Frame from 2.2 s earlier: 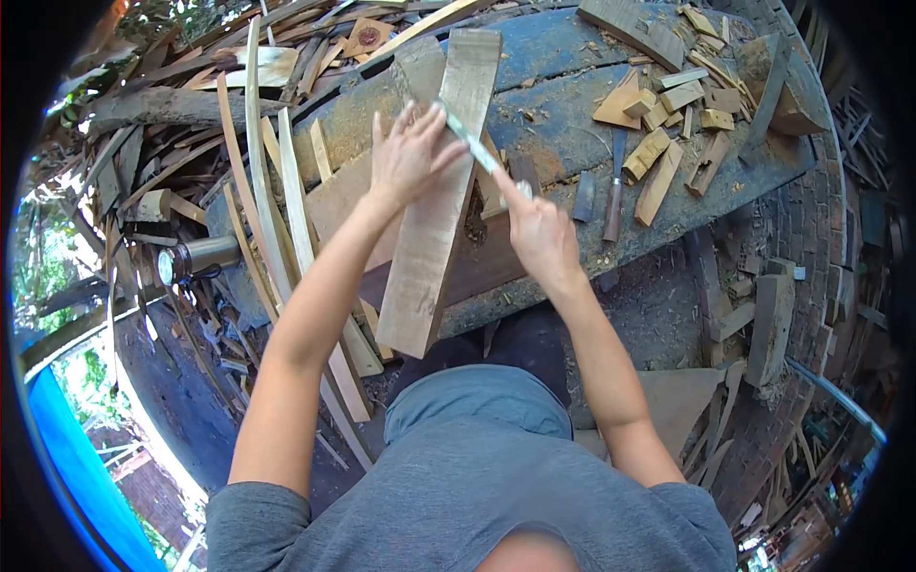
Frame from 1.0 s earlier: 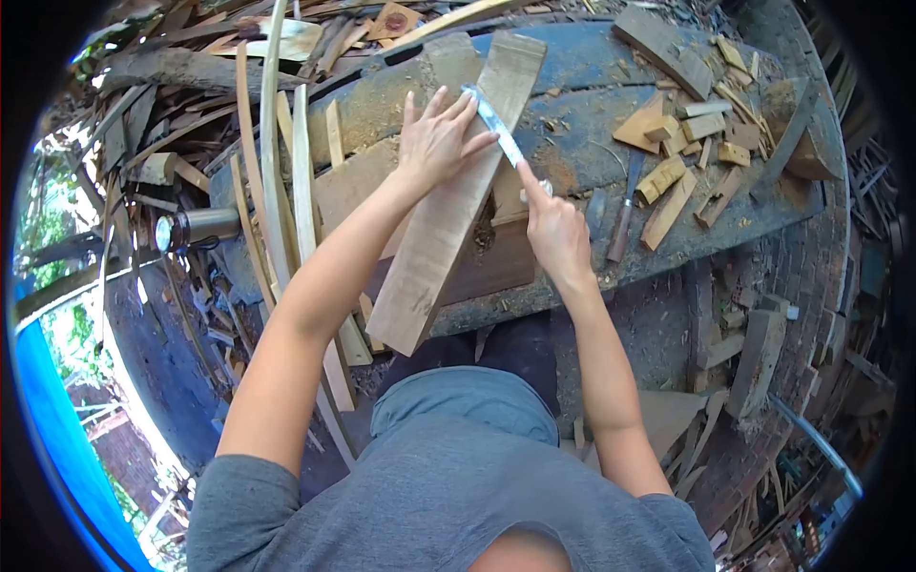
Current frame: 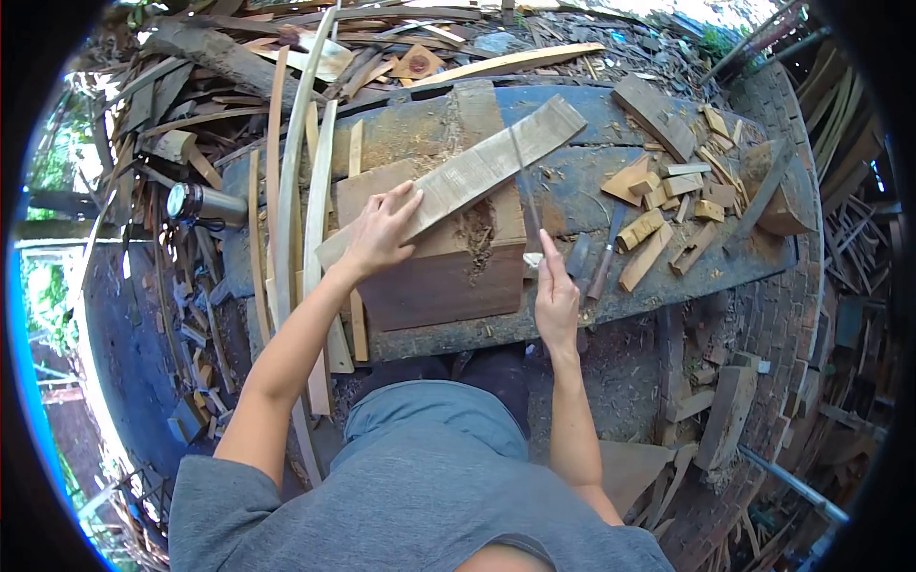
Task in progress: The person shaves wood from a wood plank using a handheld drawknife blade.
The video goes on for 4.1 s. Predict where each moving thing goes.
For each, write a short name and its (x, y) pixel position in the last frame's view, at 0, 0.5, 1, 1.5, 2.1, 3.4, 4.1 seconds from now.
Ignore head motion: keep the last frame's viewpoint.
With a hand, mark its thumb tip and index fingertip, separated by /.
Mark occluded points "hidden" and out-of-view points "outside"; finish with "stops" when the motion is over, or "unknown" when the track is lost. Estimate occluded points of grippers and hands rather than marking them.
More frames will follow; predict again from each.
metal shaving blade with wrapped handle: (528, 194) (435, 257) (424, 226) (436, 220) (431, 198) (410, 206) (446, 207)
left hand: (402, 244)/(420, 190) (412, 254)/(403, 216) (421, 231)/(397, 199) (401, 286)/(362, 225) (362, 263)/(355, 200) (392, 213)/(376, 178) (437, 217)/(418, 173)
right hand: (545, 259)/(548, 227) (474, 310)/(460, 276) (469, 284)/(451, 252) (477, 272)/(466, 241) (469, 262)/(461, 230) (458, 253)/(440, 220) (487, 263)/(470, 228)

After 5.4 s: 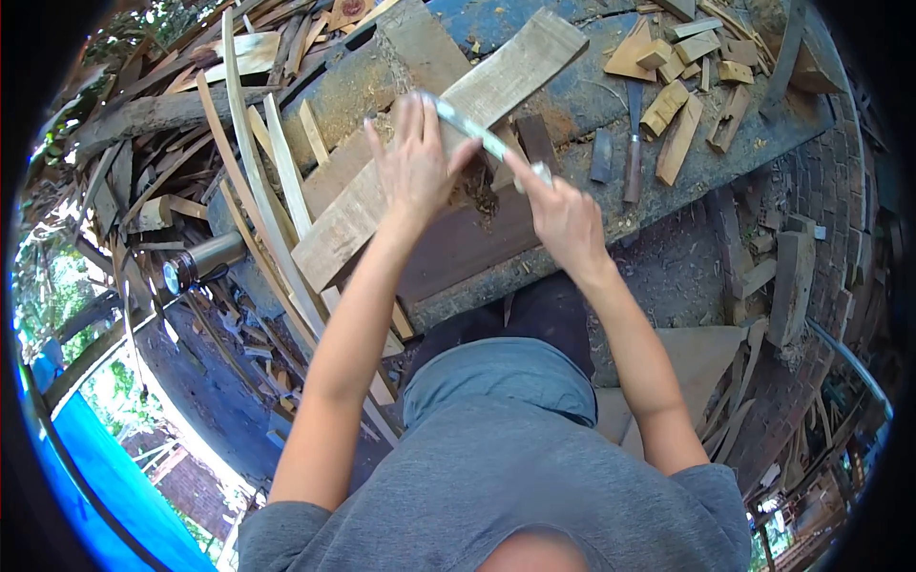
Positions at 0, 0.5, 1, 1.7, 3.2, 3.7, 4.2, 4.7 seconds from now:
long pale wooden plank: (432, 146) (442, 144) (433, 121) (426, 114) (426, 142) (425, 152) (427, 159) (427, 159)
metal shaving blade with wrapped handle: (475, 132) (486, 117) (546, 129) (505, 185) (515, 147) (512, 193) (473, 210) (467, 203)
left hand: (480, 141)/(427, 99) (482, 134)/(438, 86) (385, 255)/(321, 218) (493, 273)/(405, 242) (508, 249)/(465, 237) (506, 259)/(470, 242) (448, 242)/(417, 216) (452, 227)/(405, 198)
right hand: (535, 187)/(511, 151) (543, 179)/(521, 145) (581, 221)/(579, 186) (554, 256)/(542, 219) (591, 194)/(569, 162) (579, 217)/(555, 191) (561, 221)/(523, 207) (575, 211)/(517, 202)

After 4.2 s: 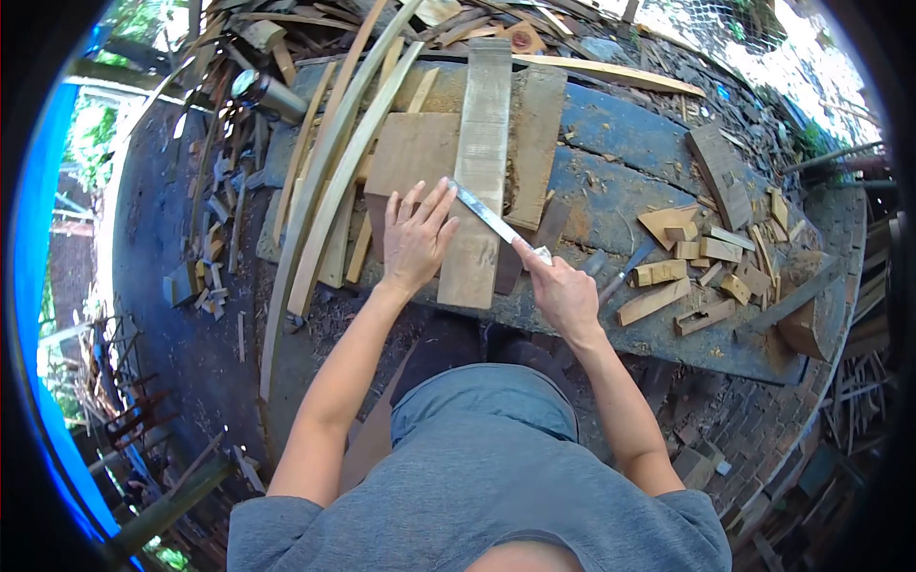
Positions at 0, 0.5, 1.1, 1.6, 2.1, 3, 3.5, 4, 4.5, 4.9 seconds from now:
metal shaving blade with wrapped handle: (487, 214) (485, 211) (485, 188) (493, 179) (496, 160) (509, 165) (508, 155) (511, 130) (518, 124) (522, 144)
right hand: (534, 269)/(517, 239) (547, 271)/(516, 234) (537, 248)/(513, 208) (538, 239)/(520, 204) (536, 222)/(522, 186) (543, 230)/(529, 191) (538, 214)/(528, 178) (536, 188)/(529, 153) (541, 178)/(534, 146) (548, 204)/(541, 172)

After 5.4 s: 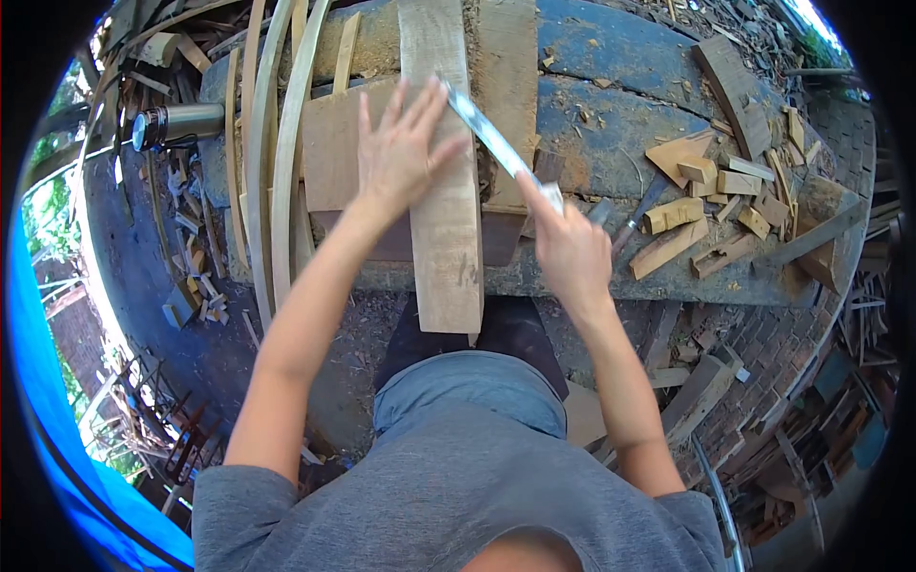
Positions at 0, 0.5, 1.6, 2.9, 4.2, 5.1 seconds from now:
metal shaving blade with wrapped handle: (487, 134) (482, 170) (448, 136) (452, 157) (473, 150) (478, 135)
left hand: (471, 145)/(446, 88) (461, 178)/(437, 120) (434, 143)/(402, 91) (435, 154)/(401, 106) (458, 151)/(428, 99) (478, 140)/(443, 84)
right hand: (544, 213)/(523, 171) (541, 249)/(517, 208) (511, 216)/(483, 173) (516, 227)/(488, 189) (528, 228)/(504, 186) (530, 218)/(513, 178)

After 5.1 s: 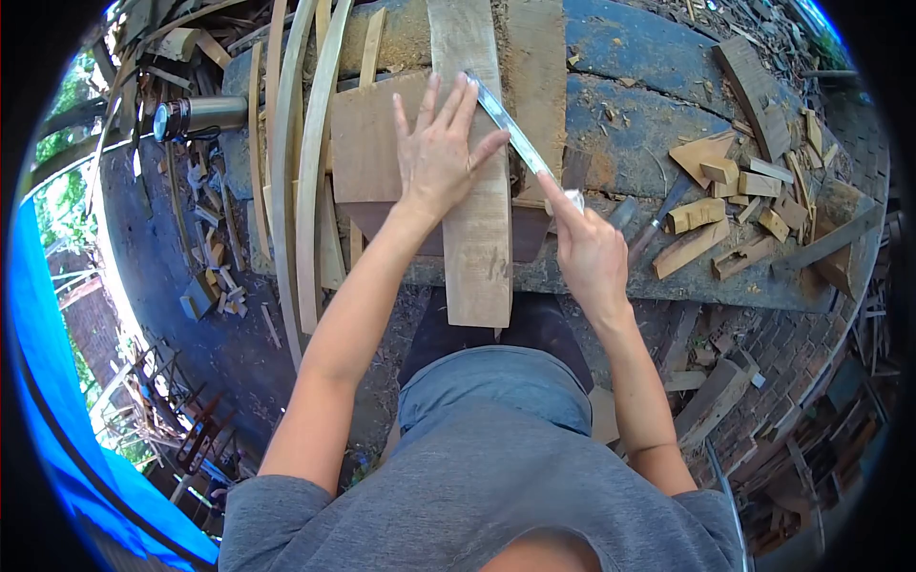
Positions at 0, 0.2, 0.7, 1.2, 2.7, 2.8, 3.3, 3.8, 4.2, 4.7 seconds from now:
metal shaving blade with wrapped handle: (510, 130) (500, 77) (504, 61) (504, 48) (488, 146) (497, 195) (499, 215) (510, 233) (519, 225) (529, 227)
left hand: (509, 135)/(474, 78) (496, 71)/(460, 26) (496, 57)/(467, 11) (498, 39)/outside (473, 146)/(438, 94) (486, 211)/(449, 152) (486, 221)/(452, 166) (502, 250)/(469, 189) (513, 240)/(478, 179) (519, 241)/(491, 176)
right hand: (560, 213)/(544, 173) (544, 151)/(530, 115) (541, 132)/(528, 96) (543, 119)/(527, 82) (549, 224)/(522, 185) (557, 275)/(531, 237) (554, 288)/(533, 255) (565, 303)/(544, 269) (573, 302)/(554, 268) (582, 305)/(565, 269)

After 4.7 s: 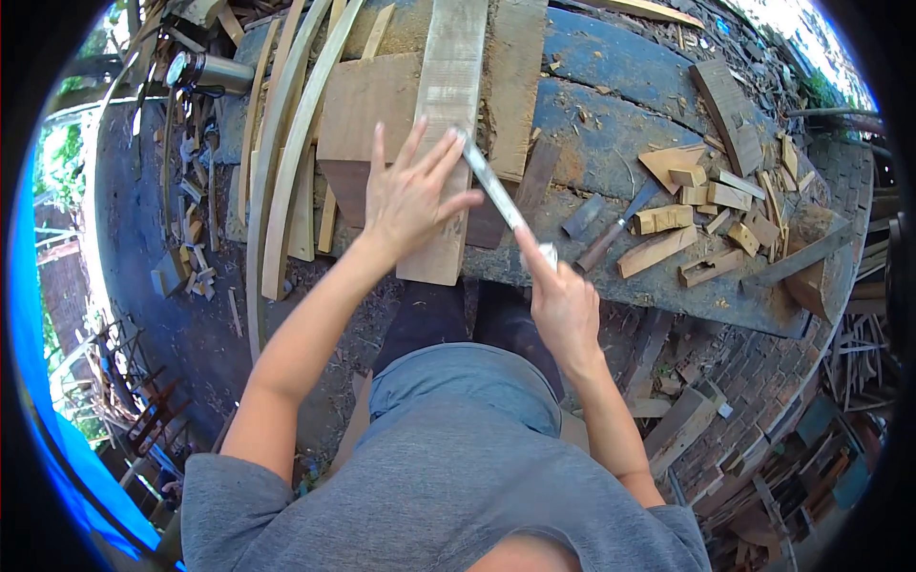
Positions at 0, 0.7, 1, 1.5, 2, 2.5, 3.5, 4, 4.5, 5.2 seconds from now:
metal shaving blade with wrapped handle: (491, 186) (472, 136) (484, 176) (471, 148) (463, 109) (469, 92) (478, 87) (489, 115) (479, 138) (469, 182)
left hand: (480, 198)/(460, 138) (468, 150)/(444, 102) (476, 187)/(452, 130) (463, 155)/(437, 102) (461, 115)/(434, 71) (463, 93)/(440, 51) (470, 80)/(451, 41) (478, 106)/(456, 62) (468, 142)/(444, 96) (453, 194)/(428, 140)
right hand: (539, 271)/(523, 229) (517, 215)/(502, 174) (530, 260)/(514, 216) (515, 222)/(499, 183) (508, 183)/(491, 141) (505, 157)/(492, 119) (508, 160)/(497, 122) (520, 187)/(508, 143) (524, 215)/(507, 175) (519, 261)/(496, 217)

